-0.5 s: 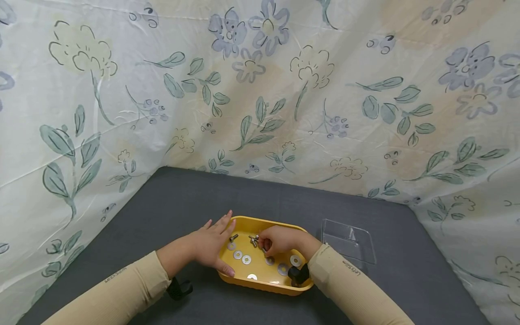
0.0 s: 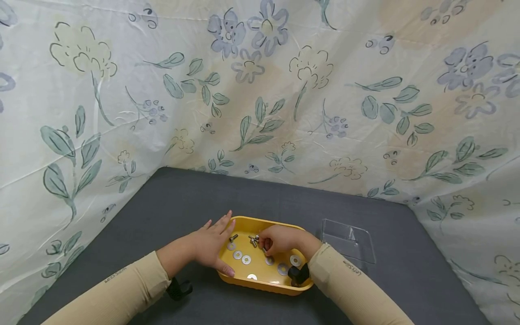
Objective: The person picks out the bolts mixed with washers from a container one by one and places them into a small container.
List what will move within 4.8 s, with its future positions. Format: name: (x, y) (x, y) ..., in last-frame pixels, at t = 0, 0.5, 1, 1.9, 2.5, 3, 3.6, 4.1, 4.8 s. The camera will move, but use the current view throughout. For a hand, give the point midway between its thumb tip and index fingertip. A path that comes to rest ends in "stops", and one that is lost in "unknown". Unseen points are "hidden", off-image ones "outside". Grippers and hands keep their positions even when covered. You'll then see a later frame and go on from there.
short silver bolt: hidden hidden hidden (271, 234) (282, 226) (299, 219) (320, 217) (333, 218) (347, 224)
right hand: (266, 254) (268, 255) (268, 254) (273, 237) (283, 230) (300, 222) (321, 219) (335, 220) (348, 225)

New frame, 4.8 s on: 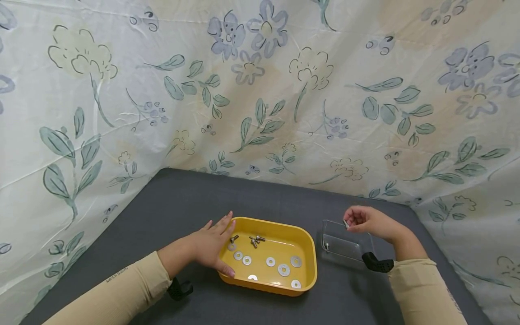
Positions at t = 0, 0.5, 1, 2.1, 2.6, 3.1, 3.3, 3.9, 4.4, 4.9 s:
short silver bolt: (347, 225) (347, 226) (331, 247) (331, 247) (331, 247) hidden hidden hidden hidden hidden
right hand: (348, 226) (349, 228) (348, 225) (333, 218) (317, 218) (300, 220) (294, 221) (276, 228) (264, 233) (258, 244)

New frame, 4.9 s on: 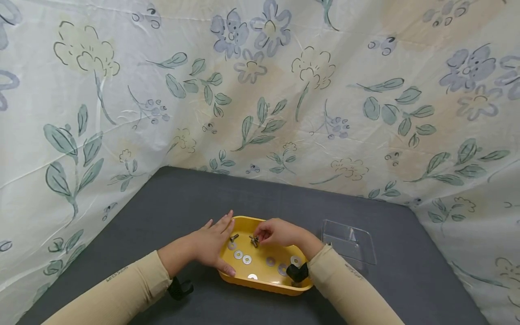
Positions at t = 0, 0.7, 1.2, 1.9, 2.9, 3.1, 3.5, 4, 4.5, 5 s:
short silver bolt: (254, 244) (254, 244) (257, 248) (259, 249) (266, 233) (269, 229) (274, 226) (289, 219) (301, 213) (319, 212)
right hand: (258, 242) (257, 247) (258, 253) (260, 253) (268, 237) (271, 234) (276, 231) (289, 222) (303, 218) (321, 216)

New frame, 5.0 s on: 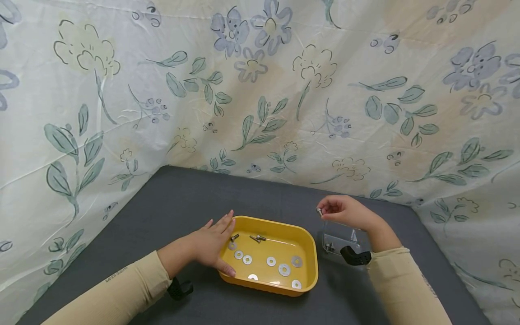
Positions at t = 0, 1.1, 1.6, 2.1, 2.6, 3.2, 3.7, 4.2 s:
short silver bolt: (320, 212) (345, 222) (341, 233) (337, 245) hidden hidden hidden hidden
right hand: (321, 216) (348, 225) unknown

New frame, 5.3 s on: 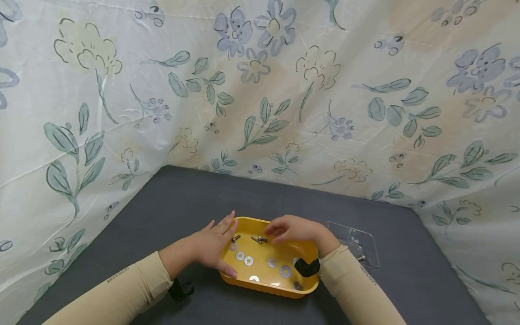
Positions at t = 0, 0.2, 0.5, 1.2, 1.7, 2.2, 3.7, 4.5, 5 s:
short silver bolt: (262, 239) (262, 239) (262, 239) (261, 248) (260, 250) (260, 249) (271, 234) (297, 222) (320, 214)
right hand: (270, 239) (265, 242) (263, 244) (265, 250) (263, 254) (262, 255) (274, 238) (299, 227) (322, 219)

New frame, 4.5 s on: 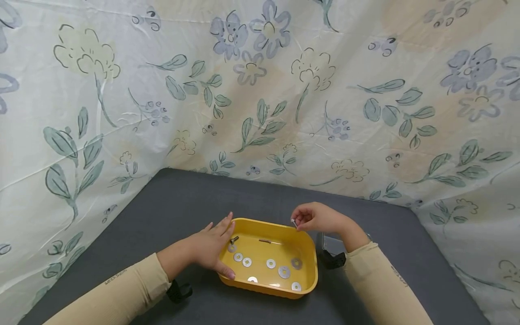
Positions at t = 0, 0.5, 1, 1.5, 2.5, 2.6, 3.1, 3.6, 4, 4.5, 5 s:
short silver bolt: (294, 222) (317, 214) (328, 220) (340, 224) (326, 244) (326, 244) (326, 244) (326, 244) (326, 244) hidden hidden
right hand: (296, 227) (320, 219) (331, 224) (343, 227) (344, 232) (344, 231) (340, 226) (330, 223) (315, 223) (299, 224) (285, 228)

